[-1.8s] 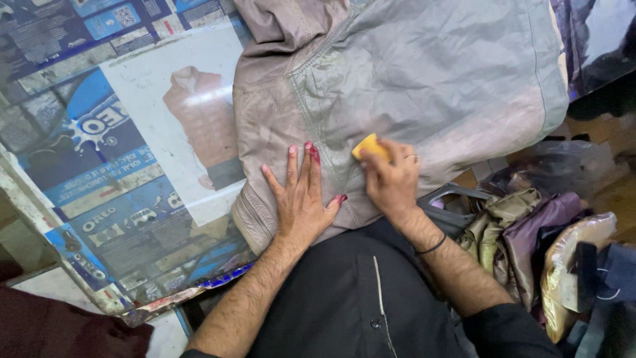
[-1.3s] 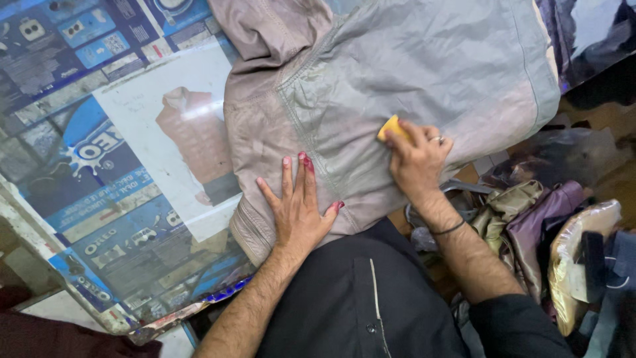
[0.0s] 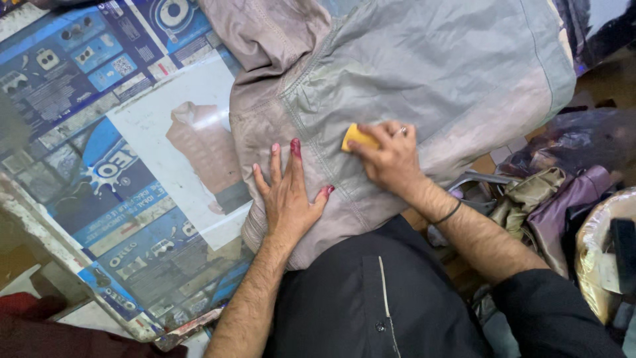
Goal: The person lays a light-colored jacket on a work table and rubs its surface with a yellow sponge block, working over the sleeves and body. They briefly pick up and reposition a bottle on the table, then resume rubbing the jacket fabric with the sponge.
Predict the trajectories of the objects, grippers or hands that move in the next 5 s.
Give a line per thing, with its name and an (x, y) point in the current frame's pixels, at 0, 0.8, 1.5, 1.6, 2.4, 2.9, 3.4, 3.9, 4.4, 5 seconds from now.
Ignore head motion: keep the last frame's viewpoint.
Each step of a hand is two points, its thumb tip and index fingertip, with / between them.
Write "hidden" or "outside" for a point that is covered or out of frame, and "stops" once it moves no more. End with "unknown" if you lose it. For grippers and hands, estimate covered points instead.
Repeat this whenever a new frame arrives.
yellow sponge block: (359, 139) (387, 148) (360, 117) (382, 107) (344, 105) (342, 102) (363, 139) (402, 157) (400, 117) (375, 78)
left hand: (330, 191)/(294, 143) (330, 187)/(296, 144) (317, 180)/(284, 134) (318, 181)/(285, 134) (322, 181)/(288, 133) (326, 180)/(291, 132) (323, 179)/(290, 134) (318, 179)/(286, 133) stops
right hand: (362, 150)/(351, 142) (383, 161)/(378, 151) (368, 123)/(365, 115) (373, 126)/(367, 119) (335, 126)/(331, 121) (335, 123)/(329, 116) (358, 160)/(349, 151) (389, 176)/(386, 166) (385, 136)/(381, 129) (366, 98)/(360, 95)

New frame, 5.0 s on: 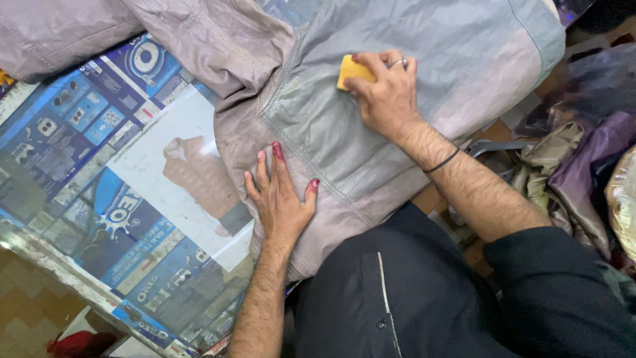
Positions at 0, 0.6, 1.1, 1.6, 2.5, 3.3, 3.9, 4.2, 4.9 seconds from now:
yellow sponge block: (356, 74) (431, 96) (371, 163) (377, 107) (302, 88) (315, 105) (297, 92) (312, 95) (385, 152)
left hand: (315, 184)/(275, 147) (325, 193)/(285, 158) (346, 209)/(304, 171) (338, 196)/(295, 160) (298, 164)/(255, 127) (300, 160)/(255, 123) (299, 161)/(253, 123) (287, 155)/(253, 121) (280, 156)/(250, 123)
right hand: (351, 96)/(345, 94) (421, 114)/(425, 95) (387, 166)/(374, 159) (367, 132)/(358, 121) (299, 103)/(298, 91) (317, 126)/(307, 114) (297, 114)/(288, 101) (312, 114)/(303, 106) (384, 170)/(375, 160)

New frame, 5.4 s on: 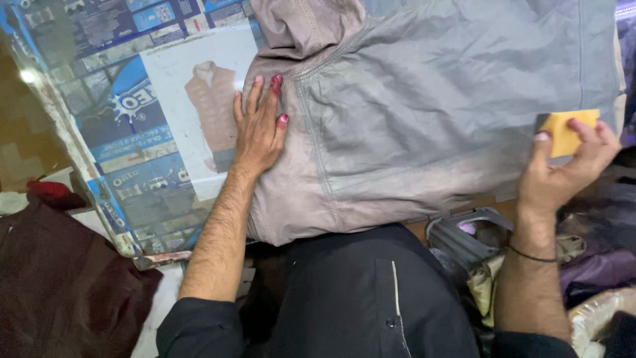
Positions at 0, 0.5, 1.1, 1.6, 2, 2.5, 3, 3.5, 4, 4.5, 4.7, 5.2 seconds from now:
yellow sponge block: (567, 131) (453, 130) (334, 151) (379, 83) outside outside outside outside (527, 112) (534, 66) (517, 63) (506, 59)
left hand: (284, 117)/(276, 80) (282, 123)/(282, 88) (356, 195)/(303, 169) (352, 195)/(301, 170) (336, 202)/(293, 179) (318, 210)/(274, 188) (322, 211)/(280, 192) (337, 200)/(297, 180) (342, 202)/(312, 180) (341, 199)/(313, 180) (341, 201)/(314, 184) (340, 204)/(312, 189)
right hand: (544, 148)/(567, 131) (444, 150)/(450, 129) (349, 157)/(331, 153) (386, 109)/(374, 103) (632, 58)/outside outside outside outside (532, 116)/(546, 90) (505, 79)/(519, 63) (496, 79)/(503, 65) (491, 75)/(495, 61)

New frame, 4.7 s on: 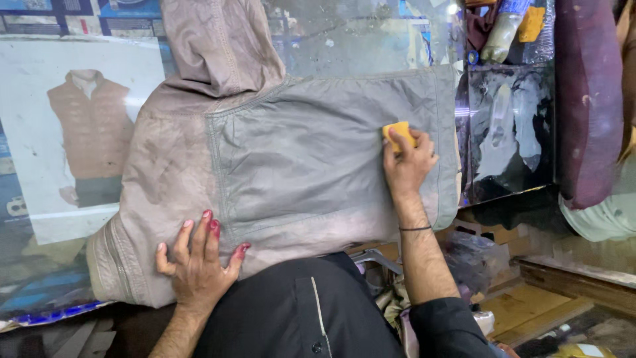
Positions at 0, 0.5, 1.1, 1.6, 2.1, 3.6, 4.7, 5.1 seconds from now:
yellow sponge block: (399, 135) (391, 131) (444, 185) (420, 128) (390, 112) (327, 148) (275, 139) (317, 130)
left hand: (242, 245)/(213, 225) (241, 248)/(210, 230) (230, 245)/(203, 213) (224, 250)/(200, 217) (236, 258)/(213, 229) (261, 253)/(235, 225) (267, 251)/(241, 221) (240, 206)/(231, 174)
right hand: (384, 145)/(389, 135) (381, 141)/(384, 131) (448, 193)/(458, 185) (405, 135)/(423, 123) (379, 123)/(384, 110) (319, 170)/(309, 160) (276, 154)/(266, 142) (304, 149)/(303, 132)

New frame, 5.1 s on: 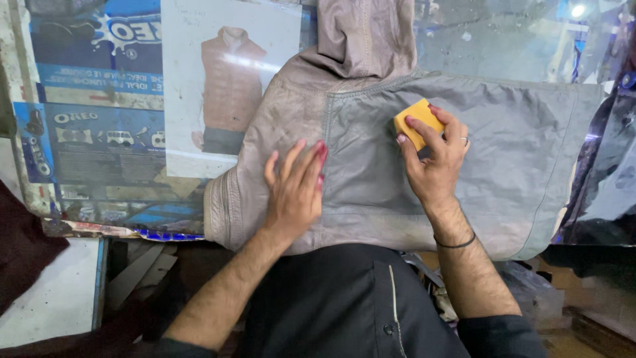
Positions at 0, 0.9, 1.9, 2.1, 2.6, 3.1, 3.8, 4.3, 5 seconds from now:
yellow sponge block: (418, 124) (386, 135) (368, 108) (375, 123) (376, 131) (427, 140) (364, 162) (348, 186) (448, 210)
left hand: (320, 180)/(322, 148) (313, 130)/(323, 93) (316, 130)/(324, 92) (316, 130)/(322, 92) (315, 129)/(323, 88) (315, 125)/(323, 89) (310, 125)/(320, 86) (311, 122)/(320, 83) (304, 120)/(310, 83)
right hand: (396, 141)/(403, 124) (384, 150)/(376, 143) (352, 128)/(351, 115) (362, 140)/(360, 129) (362, 144)/(364, 133) (414, 151)/(425, 137) (353, 179)/(345, 169) (346, 205)/(334, 193) (437, 220)/(441, 207)

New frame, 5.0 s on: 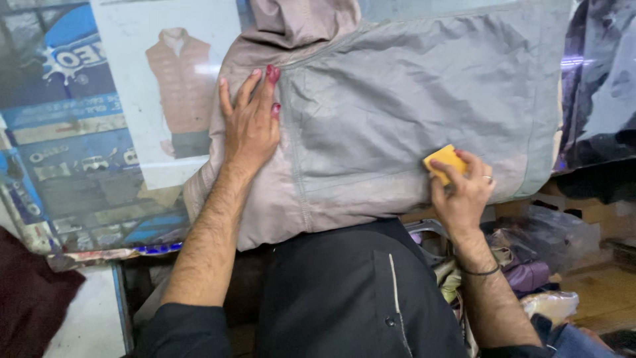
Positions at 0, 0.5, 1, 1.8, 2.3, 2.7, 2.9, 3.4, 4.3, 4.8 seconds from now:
yellow sponge block: (444, 164) outside (555, 143) (478, 163) (499, 160) (487, 163) (472, 164) (404, 183) (363, 184) (330, 192)
left hand: (277, 109)/(271, 70) (236, 104)/(215, 69) (234, 113)/(229, 86) (231, 117)/(228, 95) (238, 116)/(235, 95) (246, 114)/(244, 92) (251, 114)/(249, 85) (263, 109)/(260, 76) (276, 106)/(275, 73) (279, 109)/(279, 74)
right hand: (436, 177)/(436, 163) (607, 123)/outside (538, 147)/(565, 137) (469, 169)/(473, 158) (475, 167)/(487, 157) (458, 173)/(463, 161) (453, 174)/(455, 164) (408, 189)/(409, 176) (360, 197)/(356, 185) (334, 206)/(322, 192)

